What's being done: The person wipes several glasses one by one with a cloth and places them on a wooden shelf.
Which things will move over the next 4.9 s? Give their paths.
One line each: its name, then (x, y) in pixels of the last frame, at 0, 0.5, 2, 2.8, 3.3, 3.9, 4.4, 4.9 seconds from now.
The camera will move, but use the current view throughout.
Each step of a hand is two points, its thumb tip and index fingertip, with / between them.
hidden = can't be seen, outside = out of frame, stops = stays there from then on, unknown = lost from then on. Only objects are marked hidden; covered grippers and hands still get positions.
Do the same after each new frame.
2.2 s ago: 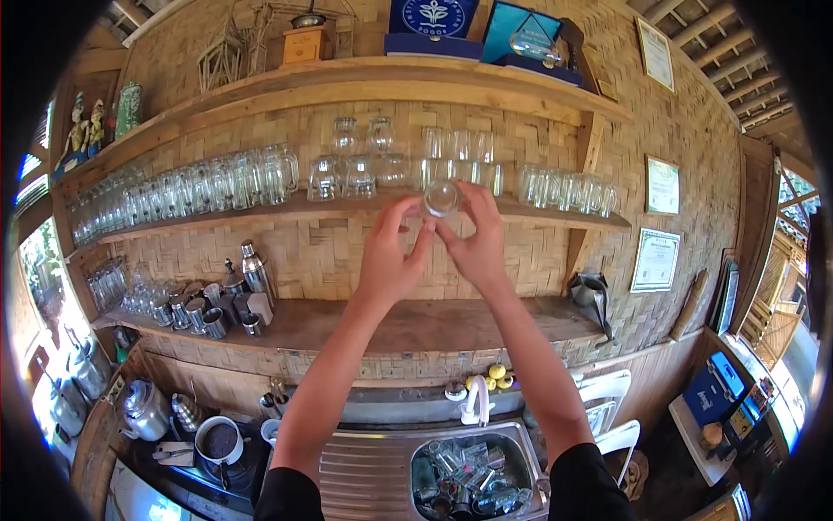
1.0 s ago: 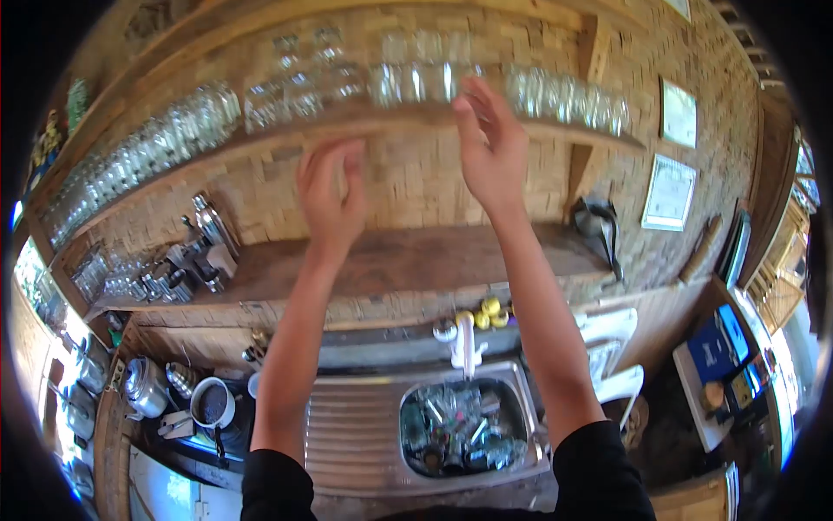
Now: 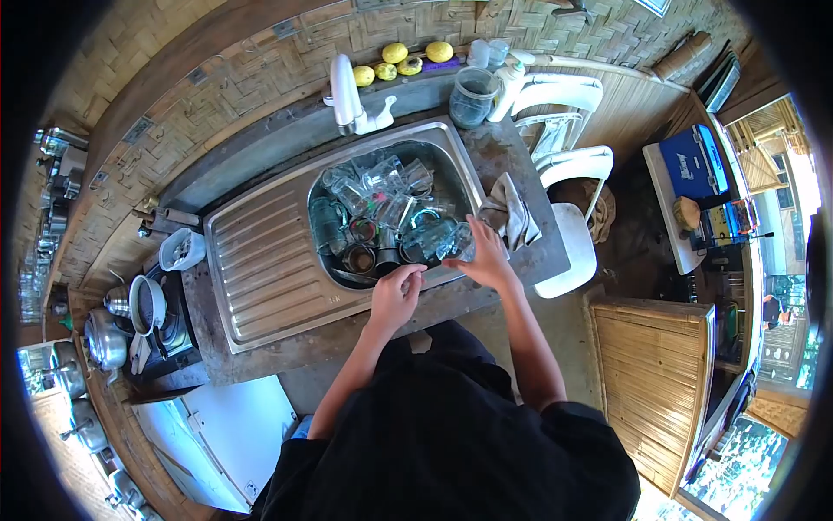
clear drinking glass: (454, 241) (462, 219) (440, 238) (413, 267) (426, 257) (437, 256) (432, 252) (430, 256)
gray-brown cloth: (510, 214) (510, 214) (443, 269) (438, 292) (438, 289) (441, 290) (435, 283) (431, 280)
left hand: (418, 274)/(423, 268) (444, 227)/(423, 212) (416, 230)/(431, 229) (393, 253)/(417, 251) (406, 249)/(434, 247) (433, 243)/(432, 242) (422, 231)/(433, 239) (423, 233)/(434, 247)
right hand: (446, 261)/(470, 216) (452, 241)/(455, 187) (449, 283)/(437, 267) (436, 301)/(428, 277) (447, 284)/(431, 258) (445, 288)/(424, 265) (437, 297)/(417, 266) (437, 290)/(418, 261)

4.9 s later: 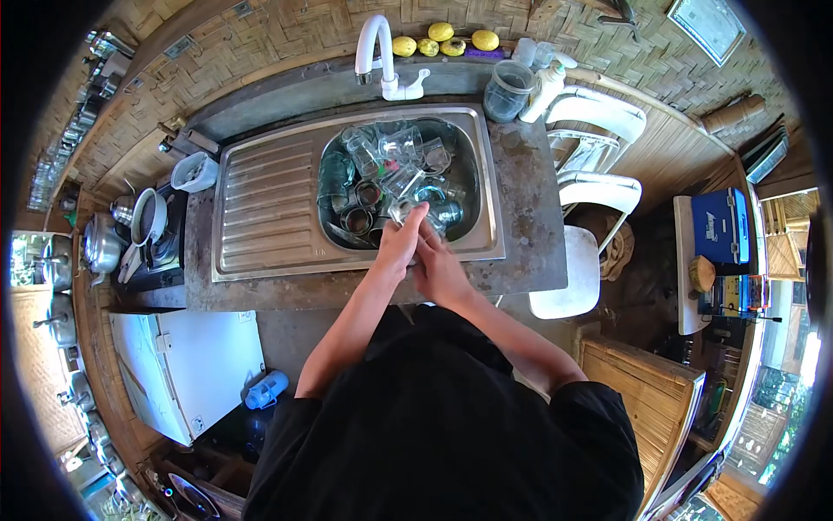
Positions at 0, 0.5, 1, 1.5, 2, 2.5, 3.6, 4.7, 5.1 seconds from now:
clear drinking glass: (410, 216) (413, 214) (421, 220) (416, 209) (405, 212) (357, 205) (403, 228) (412, 223) (425, 220)
gray-brown cloth: (416, 254) (448, 246) (447, 240) (435, 259) (415, 247) (444, 250) (409, 216) (421, 219) (427, 197)
left hand: (418, 201)/(427, 220) (400, 198)/(435, 208) (419, 205)/(432, 217) (412, 193)/(435, 207) (399, 193)/(426, 204) (347, 192)/(365, 196) (392, 212)/(417, 203) (401, 207)/(409, 212) (434, 224)/(414, 219)
right hand: (419, 265)/(406, 229) (464, 234)/(441, 224) (448, 262)/(433, 230) (442, 267)/(422, 234) (419, 269)/(411, 226) (480, 239)/(445, 225) (419, 255)/(405, 235) (427, 220)/(426, 190) (450, 207)/(445, 179)

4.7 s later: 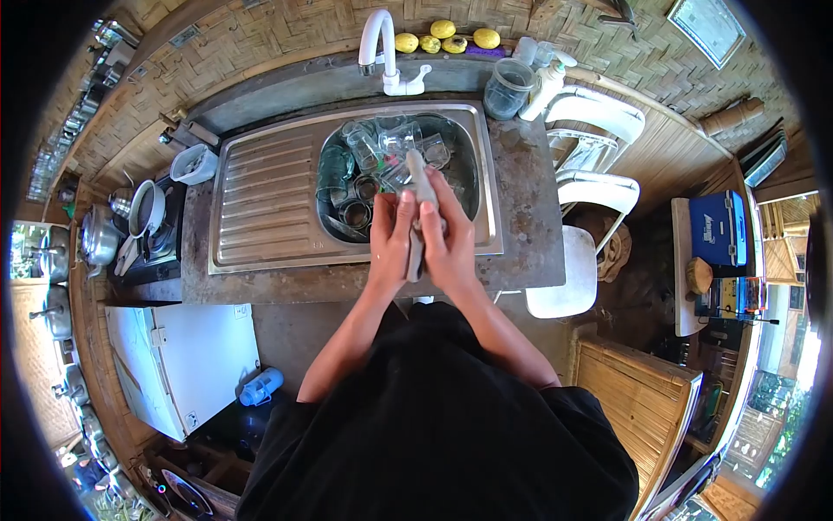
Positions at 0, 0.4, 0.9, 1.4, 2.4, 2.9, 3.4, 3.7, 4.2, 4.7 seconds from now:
clear drinking glass: (411, 212) (425, 209) (422, 199) (407, 209) (425, 211) (408, 209) (406, 224) (416, 226) hidden hidden
gray-brown cloth: (420, 208) (428, 186) (437, 193) (425, 210) (438, 230) (467, 235) (409, 231) (416, 243) (422, 245) (413, 209)
left hand: (401, 197)/(408, 203) (434, 213)/(413, 208) (423, 199)/(413, 200) (387, 181)/(400, 195) (417, 216)/(430, 218) (380, 201)/(398, 213) (384, 203)/(416, 205) (389, 198)/(429, 209) (398, 208)/(425, 223) (423, 210)/(423, 215)
right hand: (427, 209)/(426, 179) (450, 196)/(445, 170) (452, 202)/(440, 184) (436, 217)/(439, 185) (471, 201)/(430, 205) (518, 206)/(483, 196) (419, 235)/(415, 198) (419, 248)/(411, 214) (430, 214)/(424, 204) (427, 210)/(418, 203)

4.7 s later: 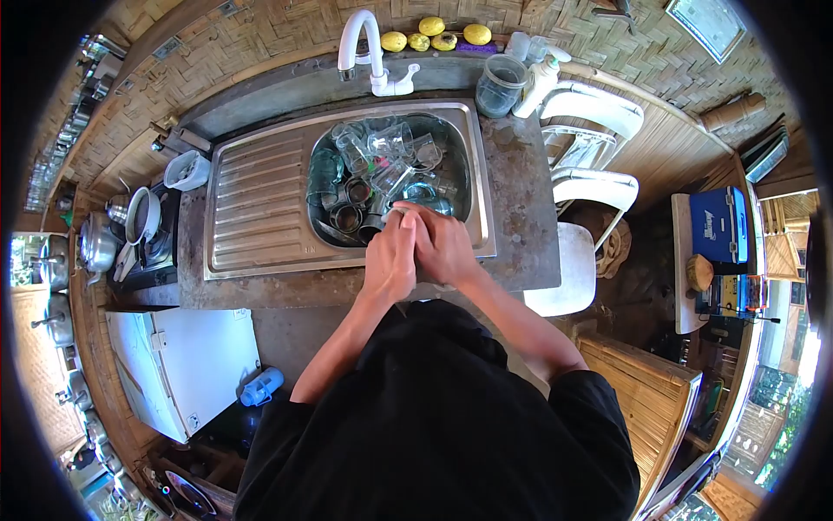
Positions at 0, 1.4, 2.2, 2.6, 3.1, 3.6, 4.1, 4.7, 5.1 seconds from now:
clear drinking glass: hidden (425, 225) (416, 219) (411, 226) (405, 233) (392, 228) (381, 223) (409, 190) (398, 197)
gray-brown cloth: (398, 216) (435, 240) (431, 260) (409, 223) (415, 259) (386, 235) (399, 205) (415, 236) (449, 234)
left hand: (407, 218)/(410, 222) (405, 197)/(418, 209) (398, 206)/(408, 207) (390, 202)/(407, 200) (390, 221)/(397, 209) (371, 226)/(373, 232) (359, 214)/(375, 207) (374, 203)/(394, 202) (384, 211)/(389, 208)
right hand: (412, 218)/(403, 210) (427, 183)/(413, 201) (433, 209)/(424, 210) (401, 241)/(398, 185) (399, 221)/(389, 219) (383, 264)/(380, 200) (389, 216)/(402, 184) (448, 188)/(414, 189) (481, 193)/(456, 196)

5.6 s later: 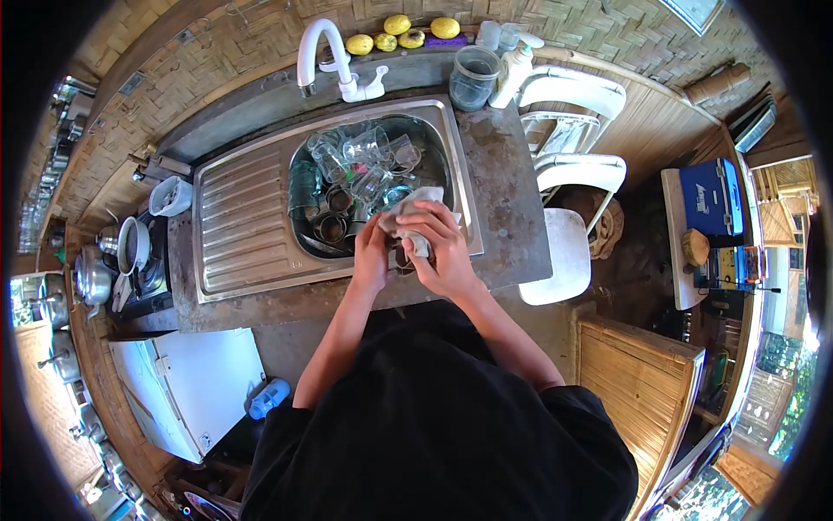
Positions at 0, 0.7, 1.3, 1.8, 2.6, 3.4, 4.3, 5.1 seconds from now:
clear drinking glass: (394, 223) (421, 209) (393, 211) (235, 223) hidden hidden hidden hidden
gray-brown cloth: (419, 219) (486, 216) (471, 229) stops
left hand: (382, 218)/(397, 216) (387, 214)/(400, 213) (366, 225)/(375, 218) (245, 246)/(238, 221) unknown
right hand: (409, 239)/(406, 230) (451, 224)/(474, 197) (392, 236)/(399, 193) (251, 242)/(252, 187) unknown

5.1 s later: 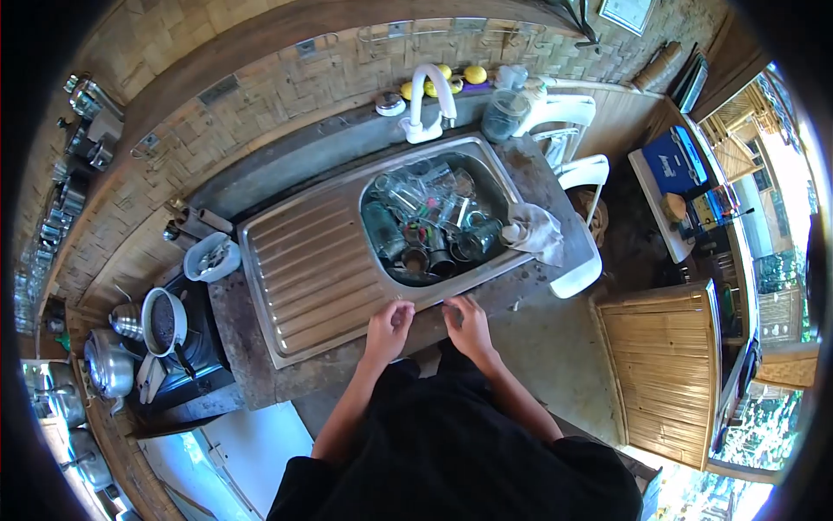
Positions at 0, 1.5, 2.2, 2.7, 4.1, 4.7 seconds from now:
clear drinking glass: hidden (502, 170) (459, 216) (376, 270) (349, 303) (353, 296)
gray-brown cloth: (534, 233) (534, 233) (485, 223) (405, 278) (376, 342) (386, 329)
left hand: (412, 311)/(412, 309) (501, 182)/(472, 169) (441, 209)/(449, 214) (357, 260)/(390, 254) (363, 294)/(377, 289) (346, 283)/(376, 274)
right hand: (450, 308)/(451, 303) (517, 200)/(511, 188) (490, 234)/(487, 210) (414, 313)/(404, 277) (367, 340)/(353, 321) (386, 331)/(360, 298)

